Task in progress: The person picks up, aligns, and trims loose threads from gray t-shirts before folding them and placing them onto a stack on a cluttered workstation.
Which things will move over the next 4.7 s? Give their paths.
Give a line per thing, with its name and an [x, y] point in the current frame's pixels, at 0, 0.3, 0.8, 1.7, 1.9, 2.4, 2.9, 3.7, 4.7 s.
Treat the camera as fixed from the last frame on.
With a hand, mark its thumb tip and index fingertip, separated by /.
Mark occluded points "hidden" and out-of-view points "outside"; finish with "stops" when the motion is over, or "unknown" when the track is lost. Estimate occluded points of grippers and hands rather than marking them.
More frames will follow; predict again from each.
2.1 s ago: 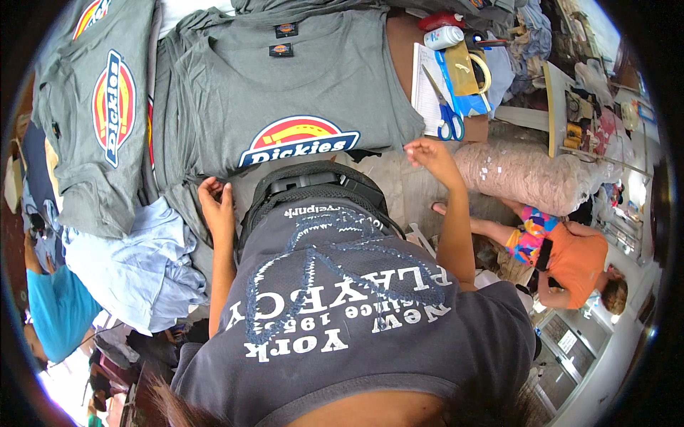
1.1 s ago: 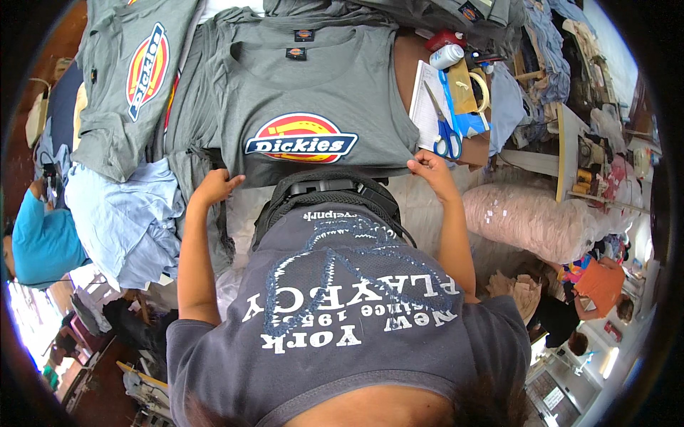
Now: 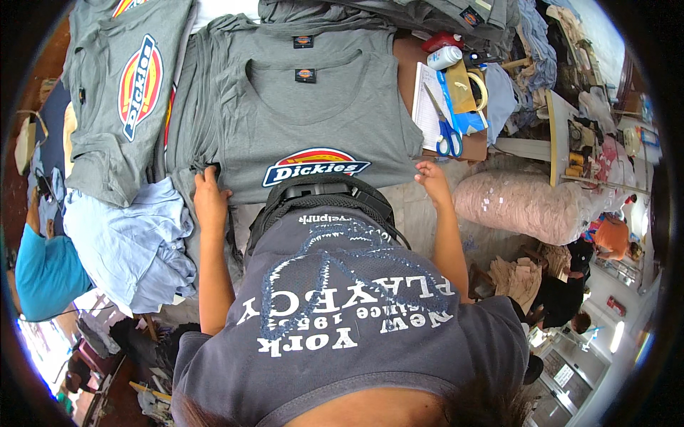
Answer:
gray Dickies logo t-shirt: [315, 133] [312, 123] [312, 123] [315, 126] [310, 110] [309, 108] [308, 122] [305, 117] [305, 114]
left hand: [224, 190]/[215, 170] [255, 139]/[252, 120] [249, 80]/[242, 59] [317, 101]/[320, 85] [363, 155]/[380, 125] [361, 160]/[378, 121] [244, 67]/[230, 61] [242, 59]/[228, 56] [237, 46]/[223, 55]
right hand: [417, 176]/[418, 168] [368, 153]/[363, 138] [362, 87]/[363, 65] [363, 59]/[373, 52] [362, 53]/[371, 47] [357, 40]/[366, 39] [357, 106]/[366, 84] [363, 56]/[372, 45] [371, 38]/[378, 36]

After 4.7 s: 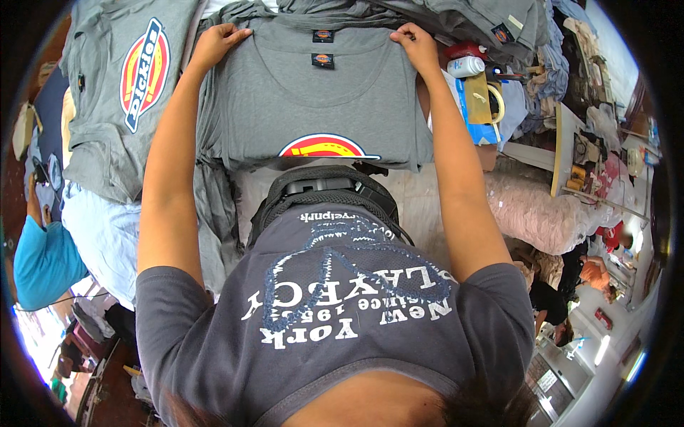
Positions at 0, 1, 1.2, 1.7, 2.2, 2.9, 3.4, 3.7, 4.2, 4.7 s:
gray Dickies logo t-shirt: [318, 109] [323, 107] [338, 109] [319, 100] stops
left hand: [251, 33]/[235, 41] [264, 39]/[258, 31] [325, 115]/[333, 102] [376, 158]/[396, 125] unknown
right hand: [392, 36]/[400, 35] [385, 44]/[395, 36] [359, 103]/[357, 84] [387, 49]/[394, 39] [381, 33]/[385, 30] [380, 63]/[382, 46] [379, 61]/[382, 41] [385, 38]/[392, 34] [393, 42]/[405, 37] [410, 58]/[407, 59]

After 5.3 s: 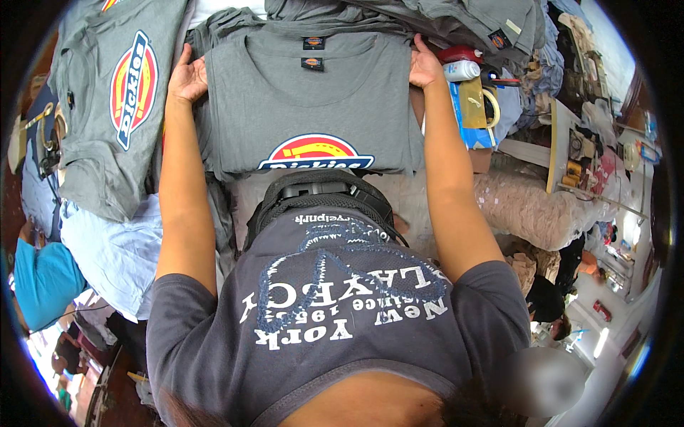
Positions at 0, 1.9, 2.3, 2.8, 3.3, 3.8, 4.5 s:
gray Dickies logo t-shirt: [312, 112] [296, 165] [450, 251] [302, 140] [304, 140] [350, 259] [297, 128]

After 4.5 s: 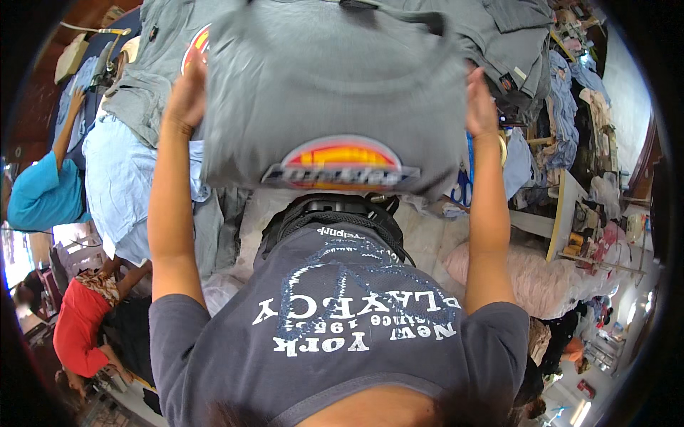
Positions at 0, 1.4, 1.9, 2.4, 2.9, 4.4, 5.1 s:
gray Dickies logo t-shirt: [337, 112] [70, 86] [190, 47] stops
gray t-shirt with small label: [336, 124] [336, 124] [336, 124] [354, 124] [352, 140] [332, 145] [337, 132]

